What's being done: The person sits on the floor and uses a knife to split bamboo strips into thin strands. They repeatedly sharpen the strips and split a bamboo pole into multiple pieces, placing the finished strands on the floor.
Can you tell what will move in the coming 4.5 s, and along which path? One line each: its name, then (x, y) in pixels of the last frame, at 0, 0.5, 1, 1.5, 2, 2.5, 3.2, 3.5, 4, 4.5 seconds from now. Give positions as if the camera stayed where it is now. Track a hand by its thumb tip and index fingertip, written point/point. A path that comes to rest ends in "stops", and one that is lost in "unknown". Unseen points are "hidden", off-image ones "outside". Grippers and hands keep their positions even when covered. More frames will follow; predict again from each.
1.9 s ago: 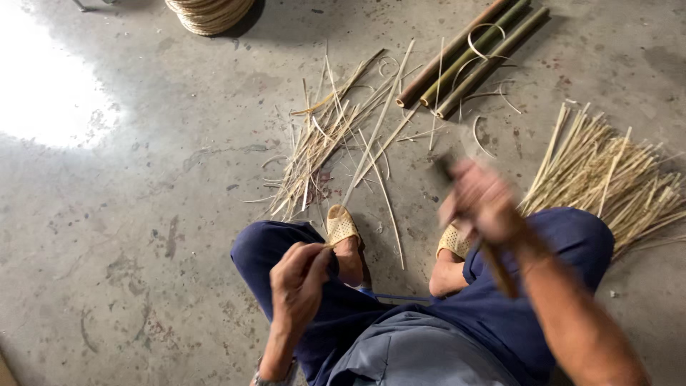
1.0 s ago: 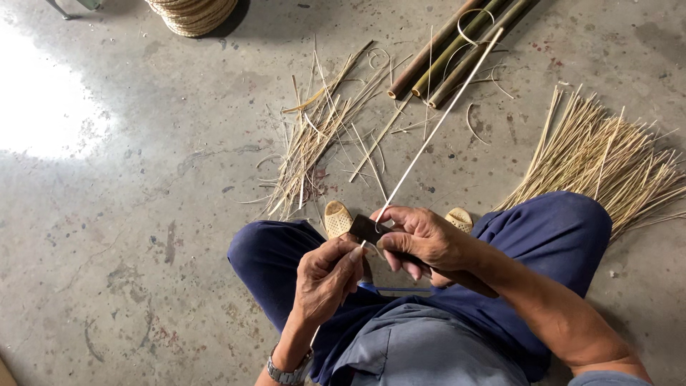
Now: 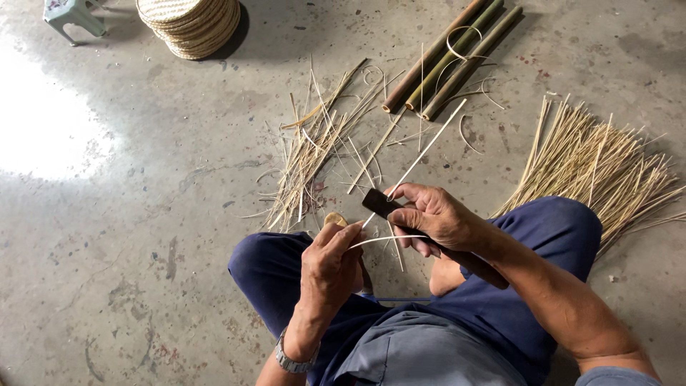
knife with dark blade and wooden handle: (434, 239) (452, 221) (494, 172) (411, 228) (401, 233) (403, 230) (400, 236) (403, 235) (425, 212) (459, 209)
thin pale bamboo strip: (381, 209) (370, 219) (341, 222) (354, 214) (367, 208) (375, 213) (374, 213) (374, 215) (360, 225) (339, 225)
left hand: (362, 240)/(361, 224) (344, 262)/(345, 248) (324, 265)/(326, 260) (357, 236)/(355, 206) (368, 230)/(366, 205) (371, 241)/(370, 223) (372, 239)/(366, 231) (364, 236)/(370, 231) (354, 237)/(356, 235) (325, 245)/(323, 239)
right hand: (396, 214)/(382, 206) (415, 189)/(402, 185) (481, 111)/(468, 109) (388, 204)/(381, 188) (377, 203)/(379, 201) (380, 198)/(380, 203) (369, 215)/(372, 217) (373, 210)/(375, 217) (410, 175)/(413, 184) (445, 168)/(435, 160)

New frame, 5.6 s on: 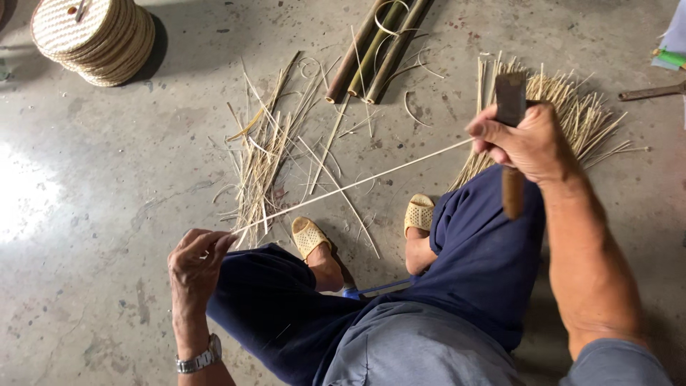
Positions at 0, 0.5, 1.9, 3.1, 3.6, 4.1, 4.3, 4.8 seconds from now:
knife with dark blade and wooden handle: (511, 145) (546, 143) (519, 231) (459, 282) (435, 281) (434, 278) (436, 279) (439, 282)
thin pale bamboo strip: (352, 186) (368, 178) (393, 152) (357, 228) (388, 227) (405, 230) (412, 230) (414, 235)
left hand: (233, 236)/(228, 231) (225, 223)/(218, 218) (389, 226)/(390, 201) (351, 241)/(349, 232) (376, 244)/(378, 238) (384, 251)/(387, 247) (390, 253)/(387, 252) (387, 262)/(389, 262)
right hand: (474, 126)/(473, 129) (504, 147)/(506, 144) (467, 216)/(467, 223) (443, 236)/(424, 249) (400, 253)/(385, 217) (401, 259)/(376, 234) (403, 260)/(378, 238) (404, 270)/(382, 252)

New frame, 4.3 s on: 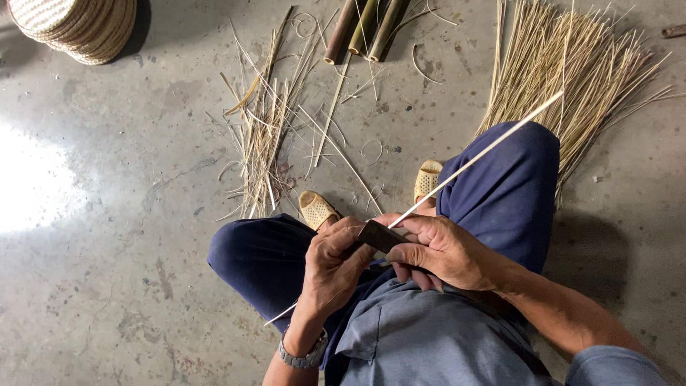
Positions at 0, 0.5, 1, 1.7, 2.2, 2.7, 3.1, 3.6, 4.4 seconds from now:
knife with dark blade and wooden handle: (431, 268) (433, 272) (435, 274) (440, 264) (429, 281) (438, 270) (432, 274) (439, 270) (459, 245)
thin pale bamboo strip: (405, 216) (406, 222) (406, 229) (402, 226) (409, 224) (403, 225) (406, 225) (400, 228) (386, 240)
left hand: (379, 243)/(377, 241) (376, 253)/(378, 253) (373, 260)/(373, 259) (369, 261)/(373, 258) (377, 255)/(383, 255) (374, 256)/(376, 256) (372, 260)/(375, 255) (370, 264)/(372, 257) (351, 283)/(352, 276)
right hand: (394, 249)/(370, 224) (395, 261)/(374, 239) (396, 265)/(375, 246) (402, 250)/(383, 227) (386, 264)/(361, 237) (397, 251)/(373, 228) (389, 261)/(366, 242) (399, 250)/(380, 228) (423, 223)/(403, 203)

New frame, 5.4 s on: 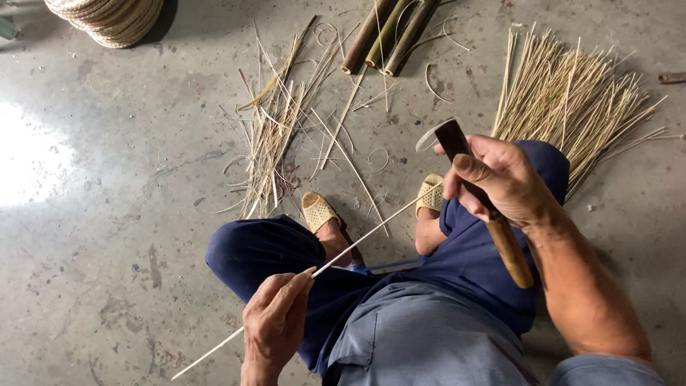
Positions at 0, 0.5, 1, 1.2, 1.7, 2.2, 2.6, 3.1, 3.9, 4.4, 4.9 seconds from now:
knife with dark blade and wooden handle: (485, 204) (460, 210) (454, 234) (447, 230) (437, 231) (507, 244) (504, 243) (613, 239) (564, 240) (441, 195) (425, 199)
thin pale bamboo strip: (318, 271) (292, 242) (259, 202) (300, 201) (294, 187) (318, 191) (327, 198) (442, 49) hidden hidden hidden
left hand: (309, 283)/(309, 272) (337, 269)/(321, 250) (344, 209)/(356, 201) (344, 206)/(357, 199) (343, 204)/(350, 192) (221, 171)/(222, 165) (198, 170)/(205, 167) (227, 150)/(234, 146) (336, 174)/(338, 173) (385, 198)/(379, 205) (381, 195)/(375, 198)
right hand: (462, 165)/(444, 162) (431, 183)/(427, 166) (419, 194)/(415, 183) (416, 201)/(409, 194) (404, 216)/(400, 199) (465, 219)/(466, 200) (469, 223)/(467, 200) (611, 200)/(639, 165) (590, 192)/(575, 189) (412, 164)/(411, 157) (397, 180)/(393, 174)

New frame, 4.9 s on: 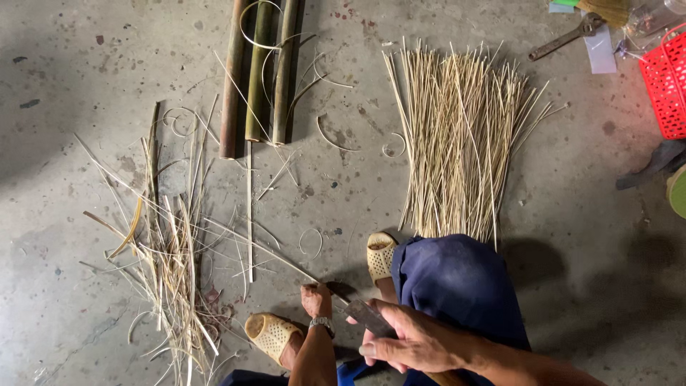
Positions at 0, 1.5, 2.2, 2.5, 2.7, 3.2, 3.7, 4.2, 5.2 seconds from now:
knife with dark blade and wooden handle: (407, 352) (448, 377) outside outside outside outside outside outside outside
long pale bamboo strip: (281, 258) (270, 355) outside outside outside outside outside outside outside
left hand: (320, 278)/(314, 283) (283, 334)/(280, 315) outside outside outside outside outside outside outside
right hand: (365, 345)/(350, 321) (401, 363)/(400, 362) outside outside (492, 346)/(441, 362) outside outside outside outside

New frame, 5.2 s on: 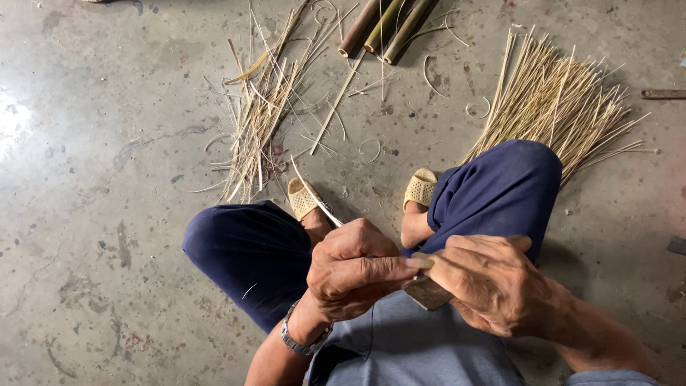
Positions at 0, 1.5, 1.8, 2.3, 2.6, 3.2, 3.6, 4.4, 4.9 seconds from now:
knife with dark blade and wooden handle: (472, 294) (471, 280) (472, 279) (472, 277) (478, 268) (472, 260) (472, 261) (469, 262) (476, 256)
long pale bamboo strip: (343, 227) (353, 254) (370, 260) (387, 264) (402, 259) (435, 250) (453, 251) (474, 249) (485, 238)
left hand: (418, 283)/(416, 265) (409, 276)/(405, 251) (417, 281)/(416, 255) (413, 279)/(410, 254) (405, 272)/(402, 242) (401, 270)/(401, 239) (412, 264)/(409, 246) (411, 263)/(410, 245) (401, 261)/(398, 245)
right hand: (449, 292)/(426, 261) (436, 281)/(429, 257) (436, 285)/(431, 269) (436, 278)/(430, 263) (443, 268)/(440, 256) (441, 267)/(440, 253) (436, 269)/(428, 257) (433, 262)/(423, 256) (436, 258)/(431, 249)

